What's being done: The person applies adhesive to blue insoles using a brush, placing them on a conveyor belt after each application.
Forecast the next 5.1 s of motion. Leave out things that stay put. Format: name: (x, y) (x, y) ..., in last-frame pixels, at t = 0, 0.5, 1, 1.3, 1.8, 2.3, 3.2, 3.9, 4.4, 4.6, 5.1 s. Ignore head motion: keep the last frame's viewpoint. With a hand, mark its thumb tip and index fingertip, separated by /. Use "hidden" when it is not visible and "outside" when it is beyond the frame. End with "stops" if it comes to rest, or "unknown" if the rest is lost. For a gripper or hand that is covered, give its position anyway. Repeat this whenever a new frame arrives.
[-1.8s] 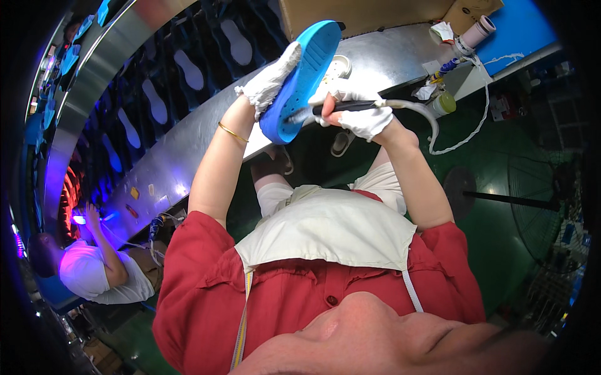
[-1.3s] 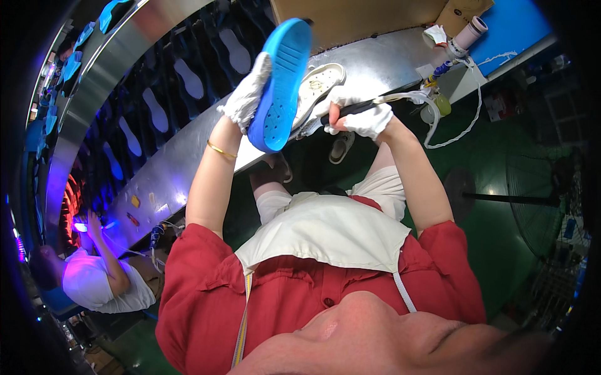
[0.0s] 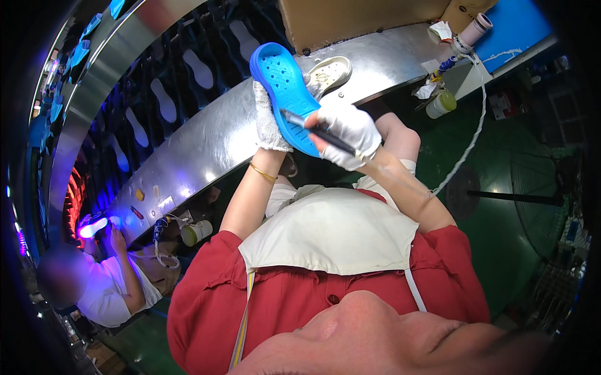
blue shoe insole: (289, 98) (278, 90) (275, 62) (273, 61) (276, 57) (278, 54) (302, 57) (319, 92) (319, 88) (308, 88) (289, 73)
black glue brush with feed tube: (321, 134) (334, 122) (335, 114) (328, 116) (326, 132) (325, 131) (332, 117) (351, 107) (356, 81) (383, 47) (365, 58)
left hand: (254, 85)/(285, 72) (235, 77)/(279, 62) (232, 86)/(283, 60) (232, 81)/(276, 62) (235, 69)/(278, 56) (236, 65)/(283, 52) (260, 49)/(294, 54) (302, 63)/(322, 74) (283, 64)/(324, 76) (273, 70)/(322, 78) (244, 75)/(291, 74)
right hand: (316, 136)/(314, 125) (323, 126)/(321, 119) (320, 128)/(323, 117) (314, 125)/(312, 121) (317, 141)/(319, 137) (319, 136)/(320, 132) (324, 129)/(326, 123) (343, 125)/(341, 117) (347, 86)/(347, 79) (374, 45)/(377, 44) (349, 70)/(353, 65)

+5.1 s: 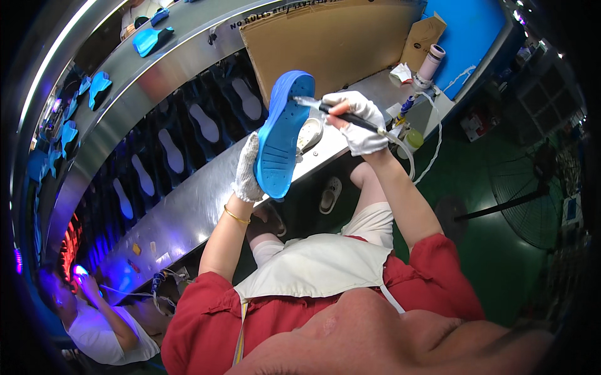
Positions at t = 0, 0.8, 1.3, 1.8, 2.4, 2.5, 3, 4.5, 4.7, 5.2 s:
blue shoe insole: (284, 131) outside outside hidden hidden hidden hidden hidden hidden hidden
blue shoe insole with black toe tip: (152, 39) (149, 36) (118, 75) (279, 217) (288, 217) (289, 218) (283, 217) (277, 209) (278, 208) (265, 207)
black glue brush with feed tube: (340, 114) (339, 149) (340, 140) (336, 168) (305, 185) (305, 185) (309, 177) (301, 187) (290, 200) (283, 216)
left hand: (251, 134)/(286, 132) (164, 41)/(160, 40) (73, 108)/(80, 89) (241, 181)/(291, 172) (246, 187)/(276, 177) (248, 187)/(278, 178) (238, 188)/(278, 174) (230, 189)/(262, 170) (235, 187)/(261, 171) (223, 185)/(257, 166)
right hand: (329, 125)/(332, 121) (332, 156)/(331, 151) (335, 149)/(340, 139) (333, 173)/(337, 165) (302, 191)/(301, 185) (304, 189)/(303, 183) (313, 185)/(314, 174) (295, 193)/(297, 185) (288, 204)/(282, 200) (282, 224)/(275, 215)

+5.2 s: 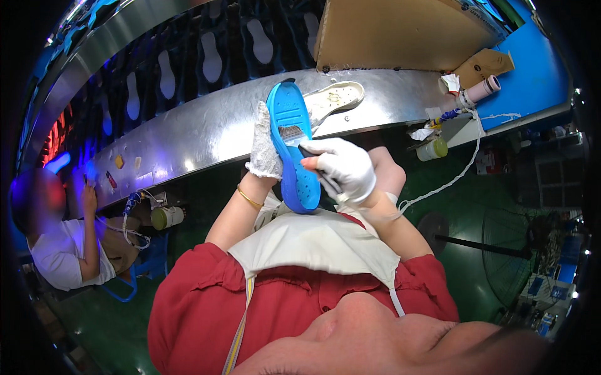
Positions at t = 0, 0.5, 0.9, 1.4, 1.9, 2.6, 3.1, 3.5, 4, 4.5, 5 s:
blue shoe insole with black toe tip: (293, 147) (291, 144) (293, 142) (283, 135) (287, 135) (290, 143) (293, 144) (288, 149) (278, 142) (286, 147) (283, 146)
black glue brush with feed tube: (315, 163) (329, 154) (319, 171) (328, 162) (327, 156) (326, 158) (314, 171) (309, 177) (325, 154) (322, 155) (307, 176)
left hand: (257, 106)/(300, 101) (250, 106)/(292, 98) (270, 103)/(298, 104) (288, 99)/(287, 88) (259, 84)/(299, 87) (253, 92)/(297, 90) (263, 96)/(302, 96) (262, 103)/(294, 101) (246, 94)/(286, 90) (252, 103)/(292, 99) (246, 104)/(288, 100)
right hand: (309, 172)/(306, 159) (324, 162)/(325, 151) (310, 182)/(310, 170) (323, 171)/(325, 158) (328, 171)/(322, 161) (323, 176)/(321, 162) (315, 175)/(314, 160) (308, 183)/(309, 166) (331, 167)/(323, 160) (320, 163)/(321, 160) (309, 185)/(306, 178)

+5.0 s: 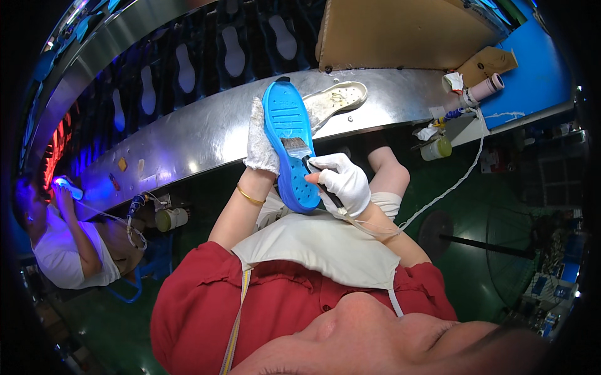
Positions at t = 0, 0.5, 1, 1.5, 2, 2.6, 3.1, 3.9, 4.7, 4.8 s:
blue shoe insole with black toe tip: (290, 145) (297, 149) (312, 158) (314, 156) (305, 153) (307, 169) (298, 112) (273, 84) (329, 98) (323, 101)
black glue brush with feed tube: (315, 175) (353, 146) (360, 130) (353, 135) (324, 163) (349, 171) (344, 153) (347, 139) (349, 140) (342, 144)
left hand: (252, 102)/(295, 98) (254, 105)/(299, 101) (271, 114)/(315, 106) (273, 122)/(310, 109) (264, 120)/(306, 110) (282, 152)/(323, 157) (259, 111)/(317, 101) (228, 99)/(297, 62) (320, 73)/(331, 89) (322, 74)/(327, 90)
right hand: (316, 185)/(314, 178) (350, 153)/(360, 144) (352, 130)/(356, 122) (339, 132)/(350, 126) (313, 159)/(320, 149) (339, 170)/(345, 164) (334, 152)/(335, 147) (342, 139)/(345, 132) (338, 150)/(340, 143) (330, 153)/(331, 149)

